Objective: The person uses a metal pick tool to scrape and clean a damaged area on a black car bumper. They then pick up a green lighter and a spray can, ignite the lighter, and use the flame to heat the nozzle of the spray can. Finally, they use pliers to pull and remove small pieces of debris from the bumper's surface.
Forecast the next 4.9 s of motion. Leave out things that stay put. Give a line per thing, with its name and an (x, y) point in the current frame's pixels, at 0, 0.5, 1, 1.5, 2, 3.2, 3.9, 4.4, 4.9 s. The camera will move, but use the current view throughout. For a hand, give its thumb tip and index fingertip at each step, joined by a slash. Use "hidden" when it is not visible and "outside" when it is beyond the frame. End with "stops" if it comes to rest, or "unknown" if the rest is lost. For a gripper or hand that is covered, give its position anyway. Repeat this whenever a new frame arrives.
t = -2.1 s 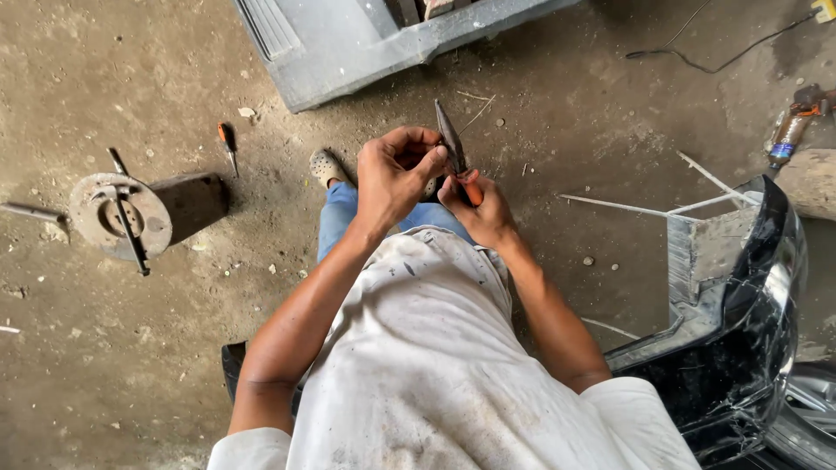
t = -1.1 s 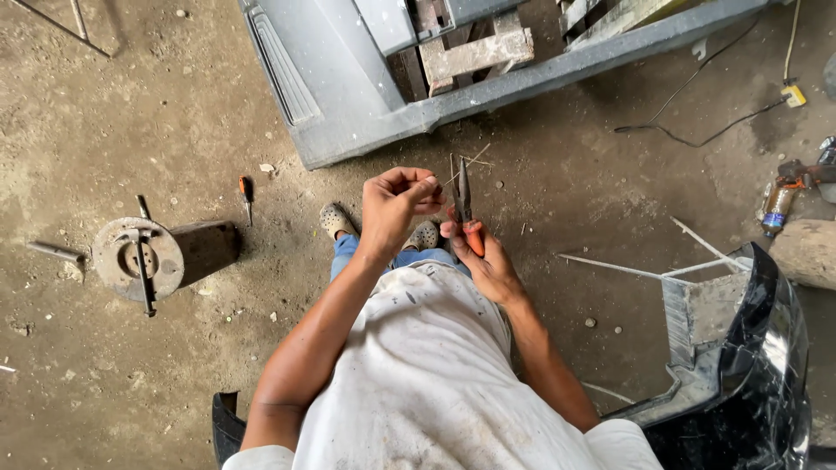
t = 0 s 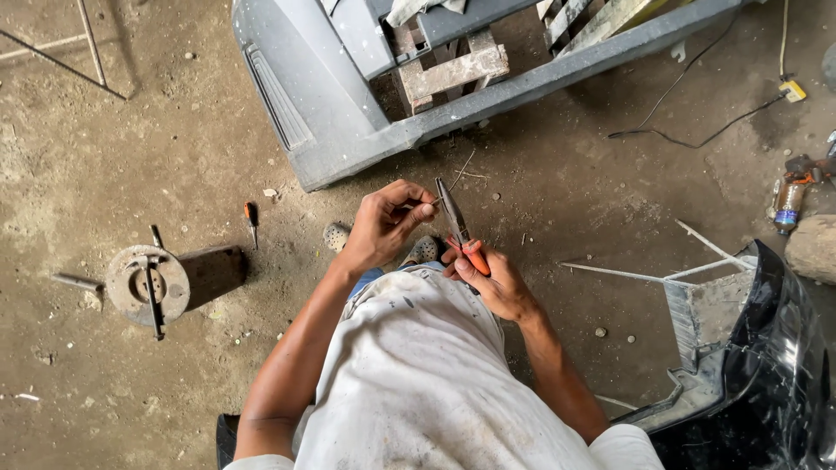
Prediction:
orange-handled needle-nose pliers: (460, 231) (486, 222) (548, 162) (666, 143) (748, 214) outside outside outside outside
left hand: (432, 211)/(432, 206) (470, 189)/(466, 194) (553, 112)/(539, 121) (696, 94)/(692, 97) (803, 186)/(784, 188) outside outside outside outside
right hand: (458, 260)/(449, 253) (483, 245)/(480, 235) (546, 178)/(552, 169) (654, 148)/(647, 148) (741, 223)/(734, 221) outside outside outside outside

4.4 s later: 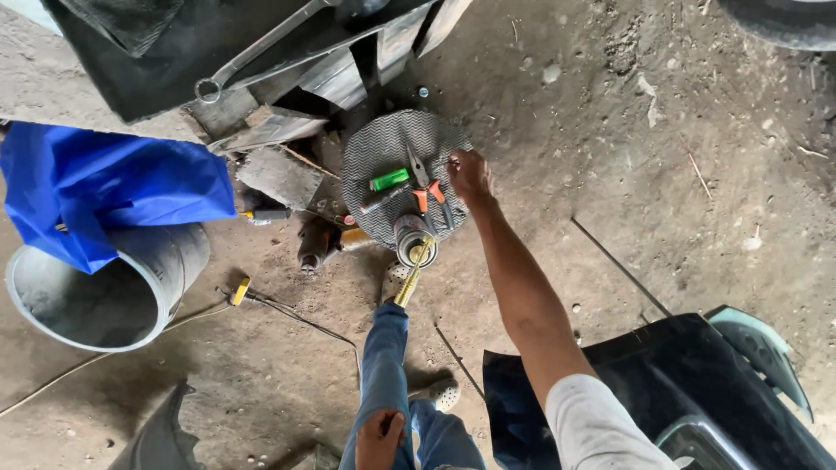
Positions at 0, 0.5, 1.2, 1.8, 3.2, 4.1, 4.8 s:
bent metal pick tool: (396, 193) (425, 175) (421, 147) outside outside outside outside
left hand: (400, 414)/(402, 418) (400, 407)/(403, 414) (399, 420)/(401, 421) outside outside outside outside
right hand: (448, 164)/(456, 152) (470, 157)/(467, 151) (441, 139)/(436, 136) outside outside outside outside

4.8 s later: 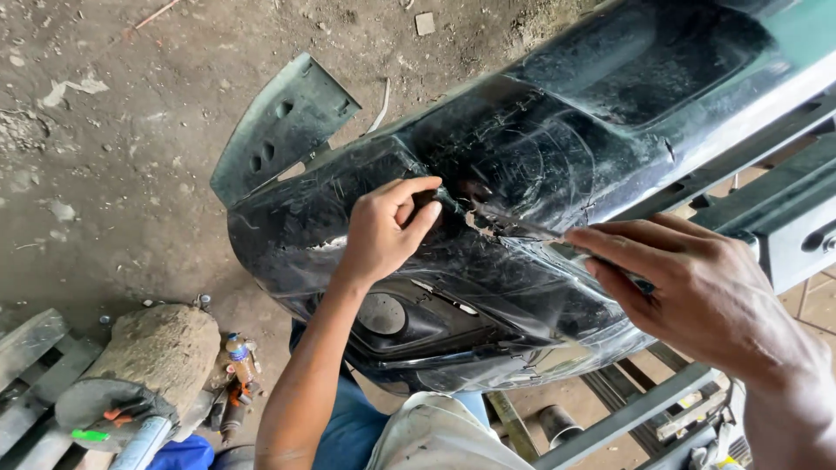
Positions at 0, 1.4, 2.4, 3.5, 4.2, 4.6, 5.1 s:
bent metal pick tool: (555, 236) (506, 230) (479, 272) (508, 265) (474, 250) (492, 280) (496, 294)
right hand: (583, 270)/(572, 239) (507, 252)/(517, 224) (480, 315)/(487, 278) (568, 265)/(576, 304) (523, 276)/(532, 287) (495, 337)/(507, 290) (491, 332)/(509, 296)

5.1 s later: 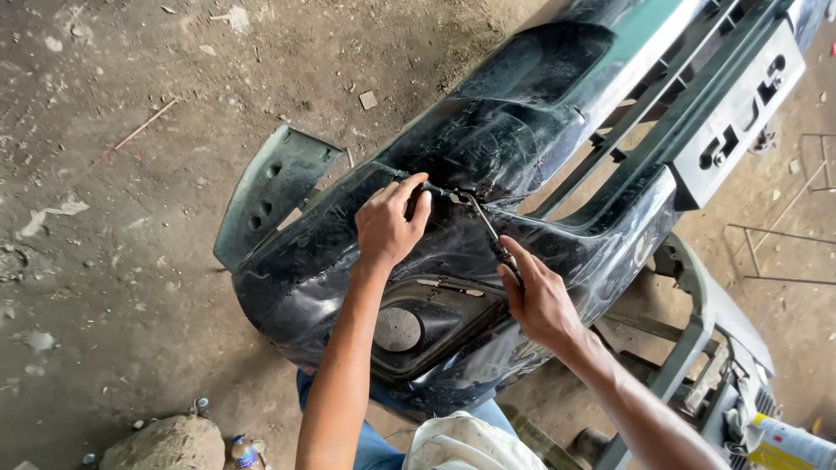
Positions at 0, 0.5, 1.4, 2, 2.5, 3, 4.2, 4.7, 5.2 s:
bent metal pick tool: (494, 236) (494, 240) (490, 233) (471, 253) (517, 232) (491, 211) (486, 233) (487, 229) (496, 217)
left hand: (426, 193)/(424, 175) (440, 176)/(422, 169) (441, 176)/(419, 171) (441, 175)/(421, 172) (427, 173)/(420, 175) stops
right hand: (500, 268)/(505, 234) (502, 273)/(502, 240) (497, 270)/(498, 231) (498, 287)/(473, 262) (527, 255)/(511, 226) (505, 231)/(516, 256) (490, 264)/(490, 229) (496, 269)/(497, 230) (517, 251)/(501, 218)

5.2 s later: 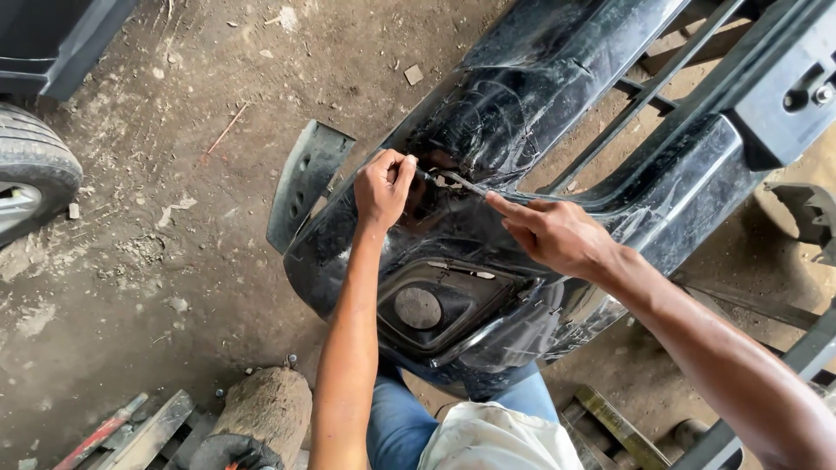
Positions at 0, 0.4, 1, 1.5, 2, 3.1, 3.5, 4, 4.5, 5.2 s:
bent metal pick tool: (483, 193) (486, 202) (465, 219) (494, 220) (462, 194) (469, 218) (478, 273) (494, 384) (417, 444) (321, 402)
left hand: (411, 155)/(405, 167) (427, 171)/(413, 159) (439, 188)/(413, 160) (439, 192)/(414, 165) (438, 192)/(411, 164) (434, 202)/(408, 166) (424, 194)/(401, 162) (436, 195)/(418, 161) (364, 225)/(356, 215) (247, 290)/(245, 282)
right hand: (510, 229)/(488, 194) (497, 230)/(488, 197) (467, 239)/(467, 209) (503, 259)/(501, 217) (500, 210)/(506, 228) (475, 252)/(479, 218) (476, 327)/(498, 286) (481, 434)/(504, 401) outside/(422, 459) (298, 439)/(329, 413)

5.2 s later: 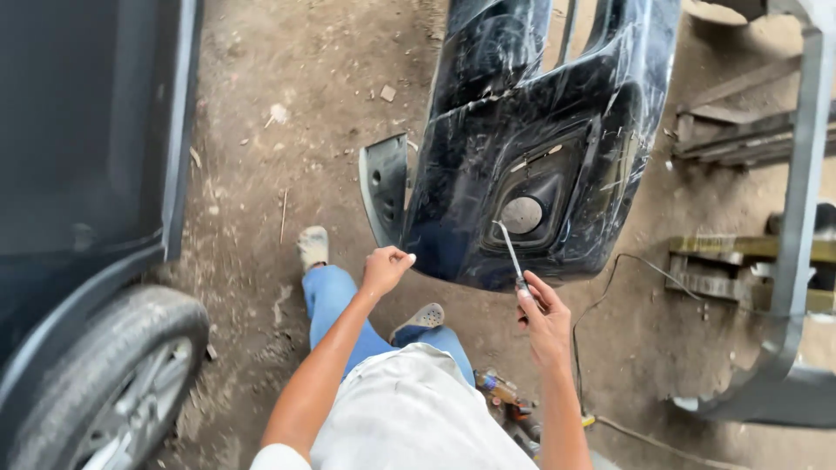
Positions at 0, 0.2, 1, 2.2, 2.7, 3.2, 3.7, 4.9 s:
bent metal pick tool: (517, 268) (494, 204) (505, 110) (479, 83) (454, 99) (436, 84) (447, 60) (413, 67)
left hand: (412, 258)/(404, 259) (365, 229)/(359, 231) (244, 129)/(238, 138) (381, 66)/(373, 69) (491, 42)/(512, 31) (497, 47)/(535, 41) (497, 45)/(533, 42) (499, 97)/(494, 104)
right hand: (521, 294)/(526, 274) (495, 228)/(505, 214) (510, 127)/(518, 114) (458, 92)/(476, 96) (445, 94)/(449, 101) (424, 72)/(442, 94) (438, 49)/(448, 70) (404, 49)/(410, 75)

